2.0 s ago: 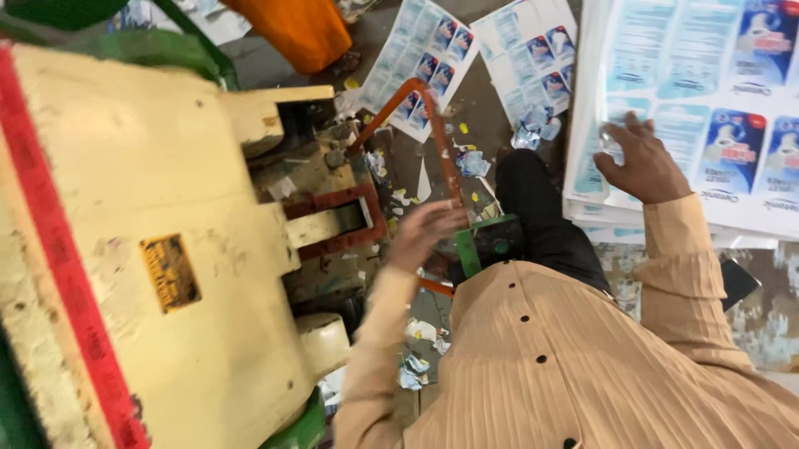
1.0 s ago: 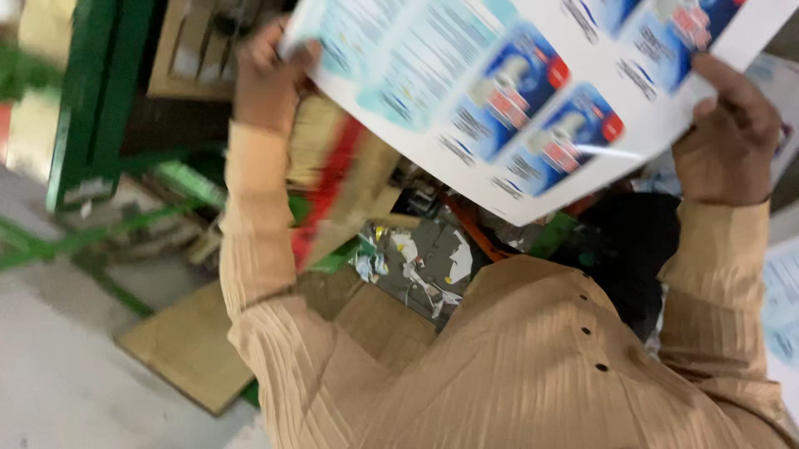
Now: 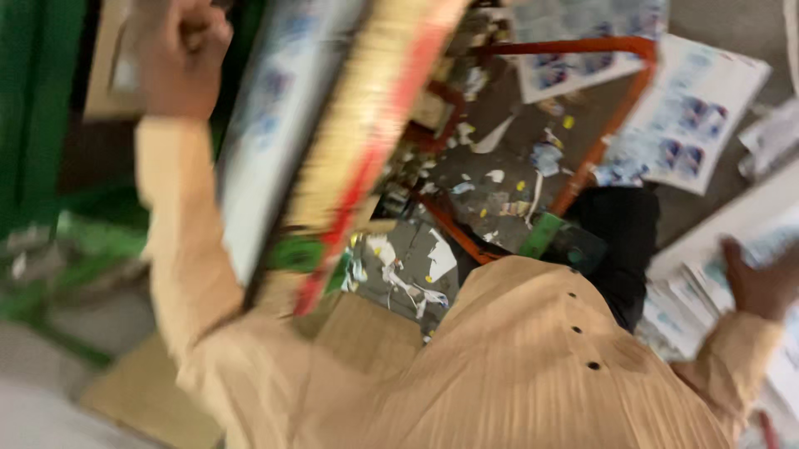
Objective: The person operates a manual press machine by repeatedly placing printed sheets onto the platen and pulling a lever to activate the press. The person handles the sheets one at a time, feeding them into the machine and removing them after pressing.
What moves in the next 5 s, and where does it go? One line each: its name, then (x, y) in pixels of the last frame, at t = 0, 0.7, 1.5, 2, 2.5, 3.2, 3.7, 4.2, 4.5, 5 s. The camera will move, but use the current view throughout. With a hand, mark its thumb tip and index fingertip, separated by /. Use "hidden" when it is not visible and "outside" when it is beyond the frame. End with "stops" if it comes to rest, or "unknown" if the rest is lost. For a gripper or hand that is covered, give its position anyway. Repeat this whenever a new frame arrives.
printed label sheet: (764, 256) outside (521, 91) (380, 104) hidden hidden hidden hidden hidden hidden
printed label sheet: hidden hidden outside outside outside outside (579, 35) (341, 58) (354, 71) hidden
left hand: (222, 32)/(208, 19) (690, 248)/(698, 235) (213, 64)/(208, 50) (266, 136)/(248, 133) (405, 84)/(413, 35) (783, 248)/(794, 217) (336, 72)/(339, 53) (225, 109)/(210, 109) (206, 114)/(192, 115) outside
right hand: (713, 249)/(786, 235) (747, 277)/(782, 270) (639, 136)/(633, 67) (590, 175)/(562, 154) outside outside (698, 144)/(712, 103) (445, 102)/(429, 58) (712, 185)/(683, 164) (706, 261)/(772, 255)

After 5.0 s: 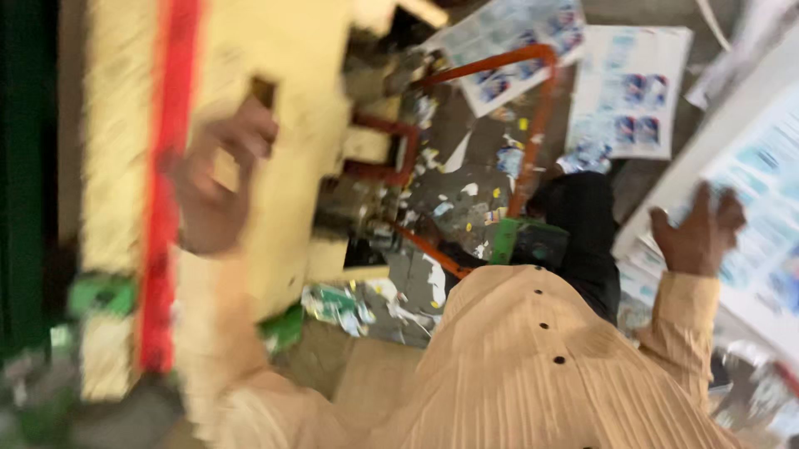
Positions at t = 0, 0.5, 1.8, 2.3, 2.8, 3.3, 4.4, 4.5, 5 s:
printed label sheet: (755, 231) outside (275, 178) hidden hidden hidden hidden hidden hidden
printed label sheet: hidden hidden (751, 244) (751, 244) (768, 219) (513, 120) (233, 139) (176, 135) (176, 135)
left hand: (267, 154)/(264, 141) (653, 229)/(661, 220) (196, 230)/(186, 233) (221, 174)/(225, 148) (663, 254)/(669, 237) (308, 168)/(315, 151) (137, 144)/(104, 142) (104, 115)/(83, 96) (553, 232)/(566, 222)
right hand: (655, 216)/(704, 194) (718, 231)/(740, 214) (486, 205)/(470, 184) (636, 237)/(701, 214) (718, 260)/(735, 246) (607, 183)/(619, 154) unknown

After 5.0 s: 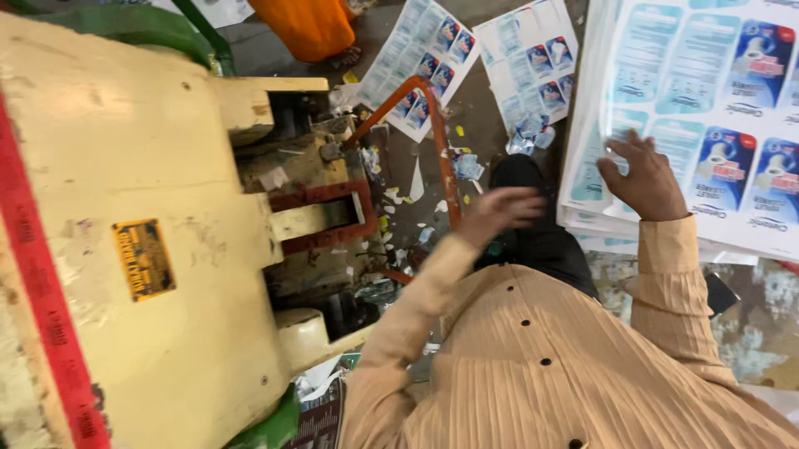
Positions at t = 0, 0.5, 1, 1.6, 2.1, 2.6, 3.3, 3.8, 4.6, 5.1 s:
printed label sheet: (712, 118) (616, 127) (258, 225) (296, 222) hidden hidden hidden hidden hidden hidden
printed label sheet: hidden hidden (632, 185) (632, 185) (632, 185) (698, 99) (172, 265) (254, 248) hidden hidden
printed label sheet: hidden hidden hidden hidden hidden hidden (657, 164) (657, 164) (657, 164) (684, 121)
left hand: (523, 201)/(531, 187) (481, 204)/(486, 174) (125, 329)/(121, 315) (227, 323)/(218, 330) (204, 268)/(203, 259) (640, 177)/(637, 162) (110, 314)/(103, 303) (211, 317)/(198, 324) (406, 209)/(409, 195) (618, 167)/(626, 137)
right hand: (599, 163)/(612, 143) (697, 186)/(715, 161) (367, 167)/(349, 154) (451, 191)/(423, 170) (619, 167)/(662, 125) (684, 162)/(684, 149) (380, 164)/(355, 147) (348, 219)/(326, 208) (598, 181)/(629, 151) (744, 204)/(769, 173)

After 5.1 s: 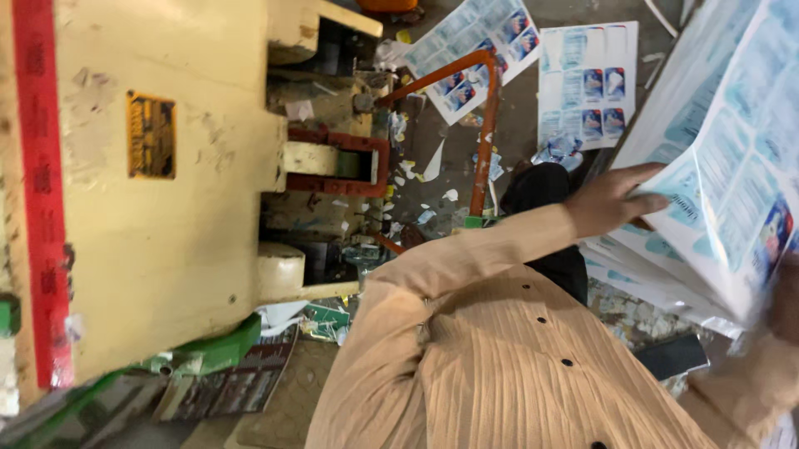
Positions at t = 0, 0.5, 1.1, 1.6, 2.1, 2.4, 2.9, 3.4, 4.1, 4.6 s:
printed label sheet: (737, 175) (342, 110) (295, 156) (132, 173) hidden hidden hidden hidden hidden hidden
printed label sheet: hidden (702, 216) (702, 216) (702, 216) (702, 216) (730, 201) (363, 122) (289, 146) hidden hidden
printed label sheet: hidden hidden hidden hidden hidden hidden (634, 251) (634, 251) (634, 251) (774, 227)
left hand: (667, 201)/(680, 175) (159, 179)/(157, 163) (190, 226)/(179, 229) (113, 160)/(104, 151) (566, 227)/(579, 214) (624, 207)/(641, 177) (150, 165)/(150, 143) (183, 208)/(172, 213) (152, 141)/(152, 120) (605, 244)/(611, 239)
right hand: (768, 268)/outside (483, 139)/(470, 113) (373, 172)/(357, 161) (622, 208)/(688, 184) (628, 217)/(650, 193) (725, 260)/(764, 251) (502, 132)/(498, 99) (327, 176)/(319, 134) (630, 235)/(689, 214) (660, 235)/(679, 217)

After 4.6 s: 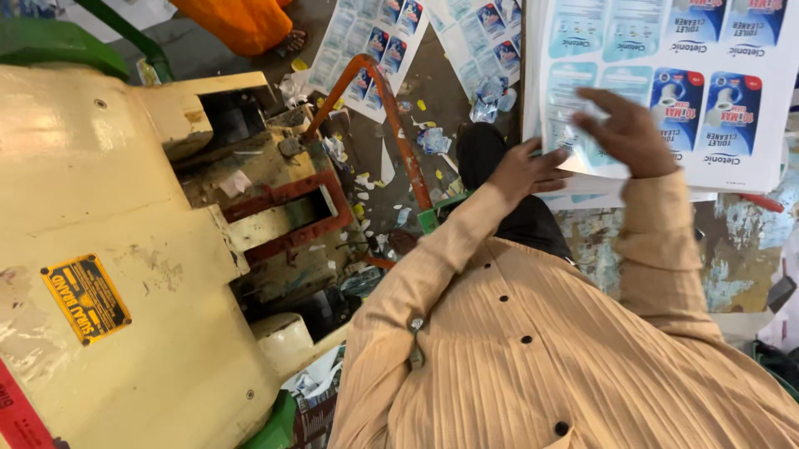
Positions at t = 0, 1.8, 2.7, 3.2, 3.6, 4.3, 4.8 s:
printed label sheet: (662, 62) hidden hidden (73, 408) (73, 408) hidden hidden
printed label sheet: hidden (629, 105) (636, 66) (311, 202) (200, 273) hidden hidden
printed label sheet: hidden hidden hidden (611, 114) (611, 114) (611, 114) (631, 99)
left hand: (552, 154)/(555, 145) (7, 367)/(1, 369) (558, 156)/(556, 149) (173, 349)/(173, 324) (161, 361)/(149, 371) (79, 343)/(80, 325) (530, 179)/(538, 166)
right hand: (587, 120)/(593, 94) (572, 126)/(632, 69) (591, 130)/(595, 99) (427, 145)/(403, 118) (217, 262)/(199, 233) (526, 171)/(585, 112) (563, 154)/(578, 122)

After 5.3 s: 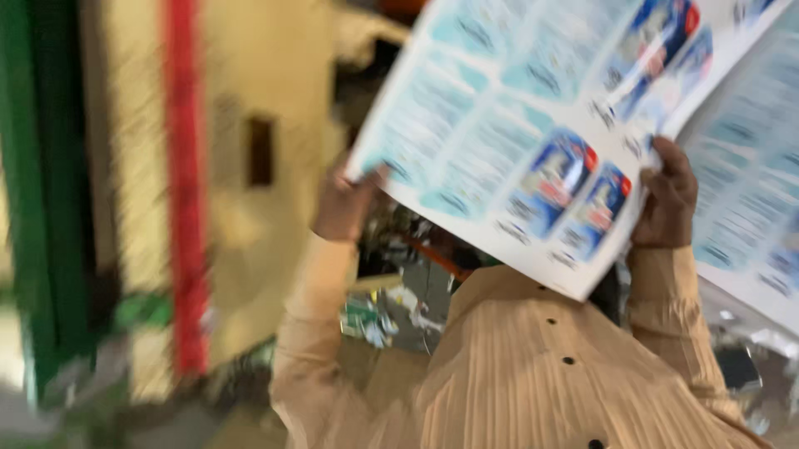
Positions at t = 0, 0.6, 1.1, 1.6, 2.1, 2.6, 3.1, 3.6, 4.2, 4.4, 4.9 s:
printed label sheet: (549, 125) (298, 173) (232, 184) hidden hidden hidden hidden hidden hidden hidden hidden
printed label sheet: (749, 187) (749, 187) (749, 187) (749, 187) outside (464, 142) (375, 152) (260, 124) hidden hidden hidden
printed label sheet: hidden hidden hidden hidden hidden (776, 269) (776, 269) (776, 269) outside outside (424, 128)
left hand: (386, 169)/(388, 159) (254, 212)/(241, 213) (249, 176)/(237, 153) unknown
right hand: (648, 175)/(664, 140) (373, 177)/(365, 142) (701, 200)/(711, 179) (740, 233)/(758, 212) outside (624, 155)/(625, 115) (441, 171)/(429, 134) (714, 243)/outside (739, 253)/(767, 233) outside (584, 163)/(586, 128)

